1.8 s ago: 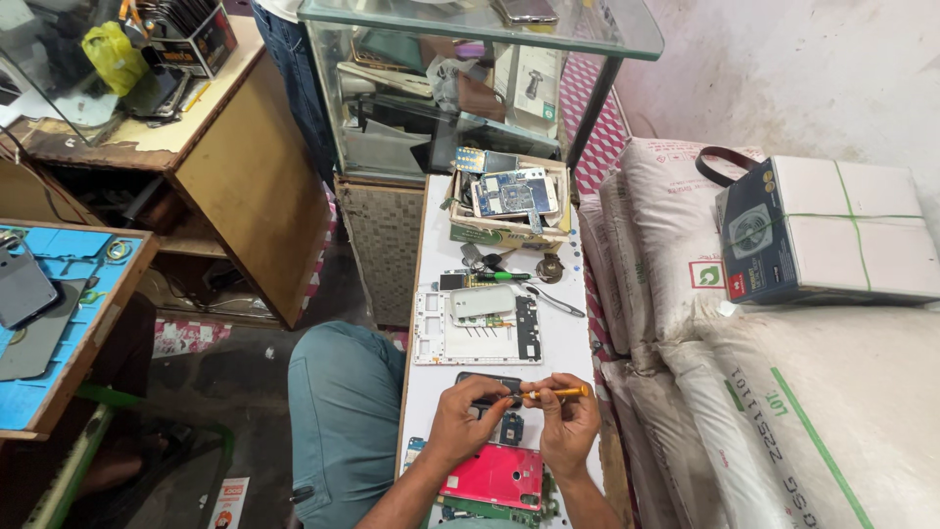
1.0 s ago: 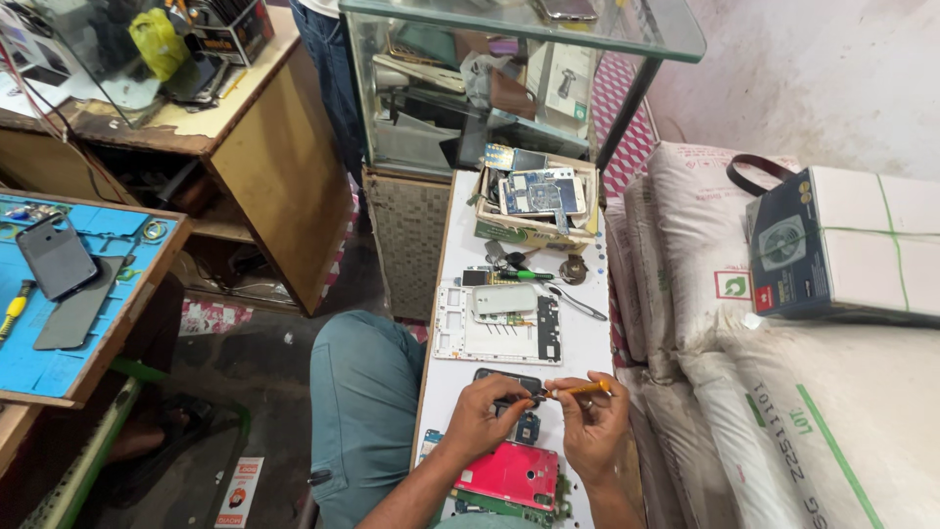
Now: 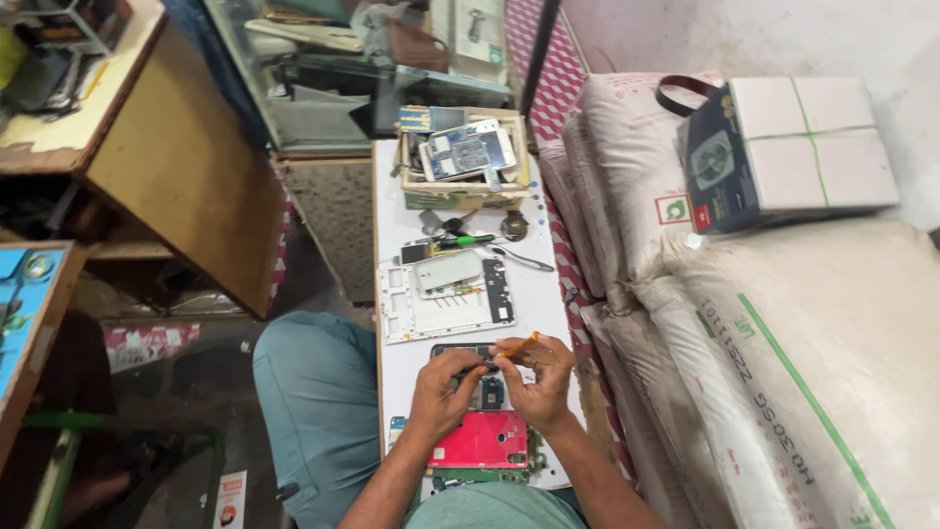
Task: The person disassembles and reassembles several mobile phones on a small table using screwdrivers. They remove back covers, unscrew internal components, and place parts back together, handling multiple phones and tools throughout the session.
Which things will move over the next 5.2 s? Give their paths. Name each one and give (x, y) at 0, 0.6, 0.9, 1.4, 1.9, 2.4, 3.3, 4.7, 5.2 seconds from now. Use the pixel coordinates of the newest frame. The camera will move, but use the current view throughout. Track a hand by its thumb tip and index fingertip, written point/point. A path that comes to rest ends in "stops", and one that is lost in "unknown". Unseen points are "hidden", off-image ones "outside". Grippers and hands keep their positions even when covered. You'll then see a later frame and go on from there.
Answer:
orange screwdriver: (517, 347) (537, 349) (527, 362) (533, 359) (536, 349) (470, 299) (454, 314) stops
black and white keypad phone: (464, 353) (475, 361) (468, 366) (468, 372) (470, 369) (469, 361) stops
left hand: (482, 369)/(481, 364) (459, 361)/(458, 357) (452, 387)/(447, 347) (453, 394)/(448, 356) (457, 394)/(445, 342) (454, 377)/(444, 342) (445, 358)/(422, 318) (421, 349)/(390, 310) (424, 349)/(390, 307)
right hand: (500, 360)/(536, 335) (516, 362)/(558, 334) (511, 373)/(549, 348) (518, 369)/(559, 347) (524, 357)/(565, 336) (495, 321)/(472, 295) (482, 237)/(479, 199) unknown

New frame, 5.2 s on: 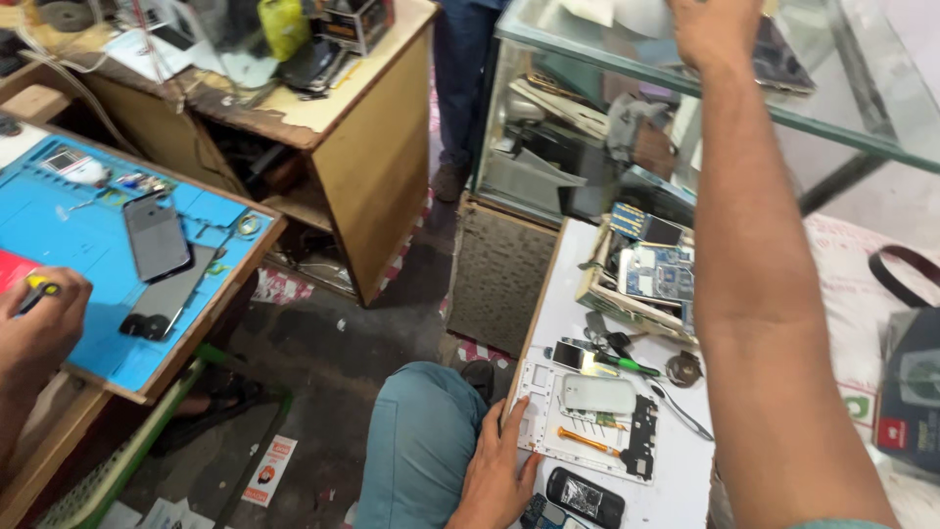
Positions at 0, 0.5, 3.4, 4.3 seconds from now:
grey and white toothbrush: (680, 411) (680, 411) (680, 411) (650, 396)
left hand: (536, 458)/(520, 398) (516, 466)/(496, 404) (523, 362)/(487, 314) outside/(580, 496)

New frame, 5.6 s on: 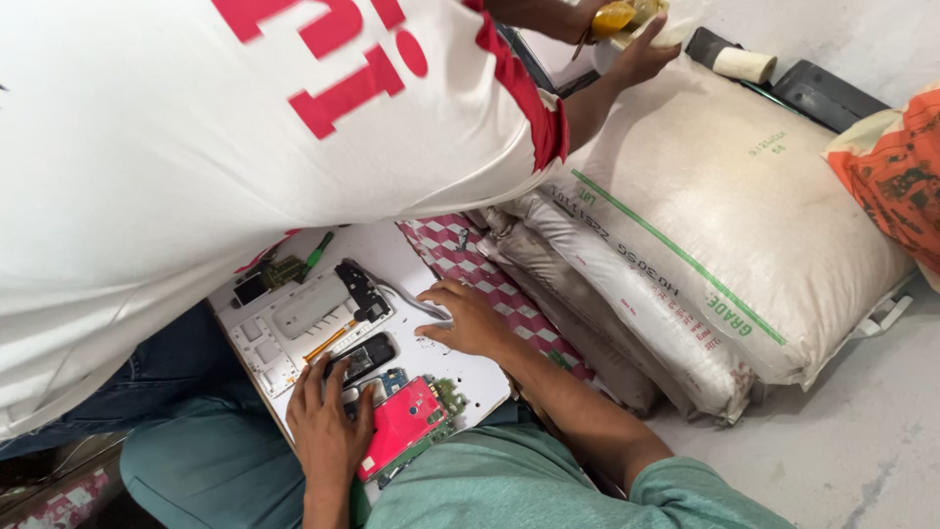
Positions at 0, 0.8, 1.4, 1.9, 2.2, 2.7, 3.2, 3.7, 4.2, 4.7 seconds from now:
grey and white toothbrush: (407, 297) (405, 307) (404, 307) (403, 304) (405, 306) (404, 304) (399, 298) (393, 283) (384, 275) (291, 294)
right hand: (418, 335)/(421, 299) (415, 345)/(416, 305) (415, 346)/(416, 309) (416, 346)/(416, 310) (417, 344)/(416, 308) (415, 342)/(414, 308) (411, 324)/(411, 299) (426, 307)/(415, 287) (422, 304)/(405, 282) (331, 269)/(310, 270)

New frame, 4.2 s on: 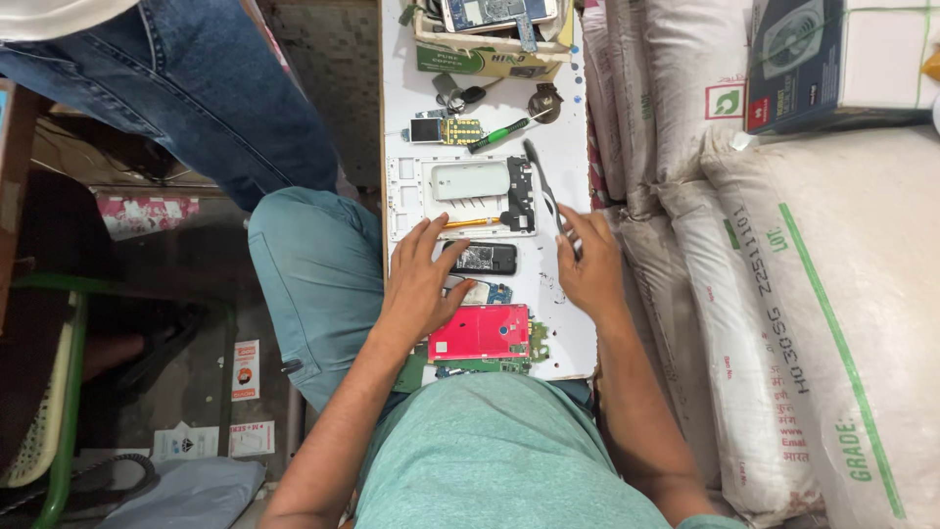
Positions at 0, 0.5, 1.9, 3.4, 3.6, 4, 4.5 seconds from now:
black and white keypad phone: (482, 257) (479, 260) (493, 264) (478, 234) (474, 235) (478, 235) (469, 226)
green and black screwdriver: (499, 134) (499, 134) (531, 263) (494, 279) (490, 282) (491, 269) (498, 276)
grey and white toothbrush: (546, 191) (457, 154) stops
small metal phone plate: (476, 257) (474, 259) hidden (474, 244) (472, 244) (474, 244) (481, 231)
left hand: (470, 285)/(466, 239) (462, 277)/(454, 239) (483, 284)/(480, 251) (455, 243)/(469, 209) (450, 244)/(469, 209) (454, 243)/(477, 208) (449, 229)/(460, 195)
right hand: (560, 240)/(559, 209) (503, 154)/(484, 142) (513, 270)/(526, 250) (463, 282)/(490, 230) (464, 280)/(491, 231) (469, 281)/(494, 225) (473, 266)/(490, 247)

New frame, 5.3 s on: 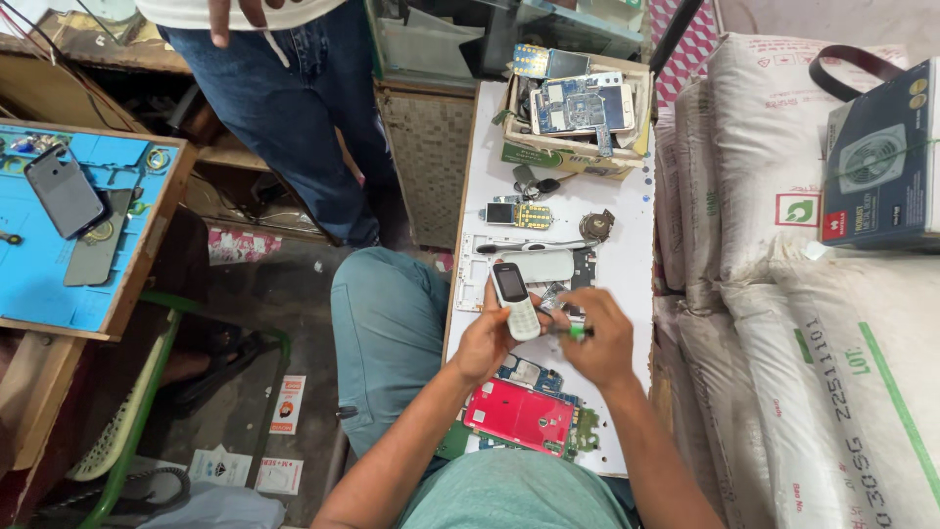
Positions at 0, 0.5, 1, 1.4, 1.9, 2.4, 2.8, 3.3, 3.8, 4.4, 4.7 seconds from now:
black and white keypad phone: (515, 300) (521, 303) (527, 306) (530, 313) (533, 315) (533, 323) (544, 330) (543, 338) (544, 331) (547, 338) (535, 333)
green and black screwdriver: (574, 331) (549, 380) (542, 381) (547, 383) (574, 384) (554, 400) (559, 399) (567, 367) (560, 362) (562, 350) (578, 334)
white phone front cover with keypad: (517, 304) (524, 301) (530, 304) (533, 311) (537, 315) (537, 323) (549, 332) (552, 334) (552, 327) (555, 329) (535, 334)
left hand: (509, 309)/(503, 271) (541, 337)/(503, 270) (547, 339)/(507, 269) (551, 351)/(507, 271) (545, 357)/(514, 274) (545, 362)/(515, 281) (555, 368)/(525, 286) (561, 370)/(536, 295) (561, 364)/(530, 294) (554, 385)/(543, 302) (527, 369)/(521, 288)
right hand: (553, 318)/(562, 295) (545, 349)/(541, 321) (553, 352)/(550, 319) (549, 355)/(550, 321) (555, 368)/(547, 327) (555, 365)/(554, 331) (552, 363)/(560, 334) (557, 354)/(554, 316) (552, 349)/(552, 311) (553, 332)/(551, 288) (537, 353)/(547, 297)

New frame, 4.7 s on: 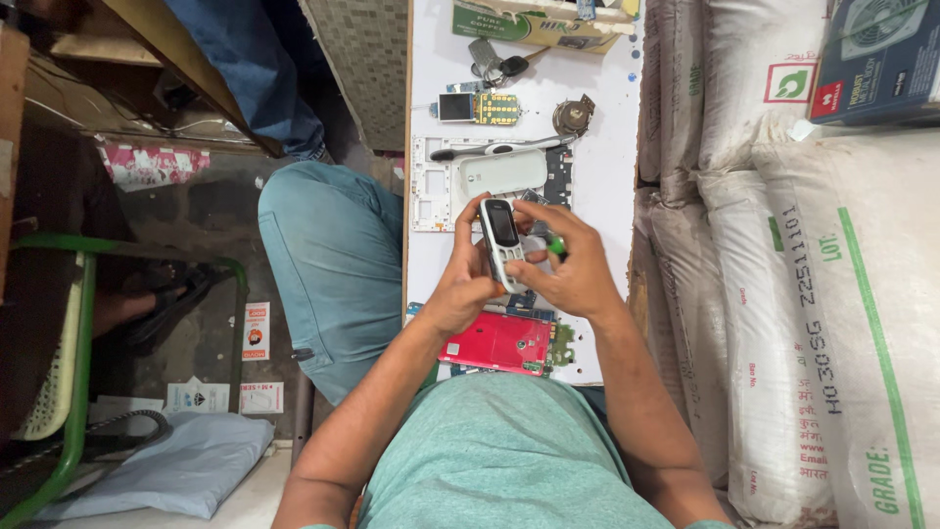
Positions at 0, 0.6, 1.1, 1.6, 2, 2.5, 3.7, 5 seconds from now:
black and white keypad phone: (504, 244) (505, 248) (513, 244) (498, 255) (498, 254) (480, 243) (502, 227) (481, 245)
green and black screwdriver: (552, 242) (542, 315) (550, 291) (642, 259) (623, 249) (588, 268) (593, 242) (585, 266)
white phone front cover with keypad: (504, 245) (515, 244) (525, 223) (594, 216) (567, 221) (529, 240) (536, 236) (520, 255)
left hand: (497, 284)/(485, 192) (505, 283)/(487, 200) (513, 271)/(492, 201) (504, 281)/(485, 203) (504, 276)/(481, 203) (515, 267)/(465, 202) (539, 252)/(486, 188) (524, 267)/(472, 205)
right hand: (507, 266)/(516, 203) (532, 271)/(530, 234) (540, 255)/(541, 222) (610, 232)/(628, 204) (588, 241)/(602, 210) (552, 267)/(561, 231) (547, 268)/(565, 227) (550, 275)/(560, 263)

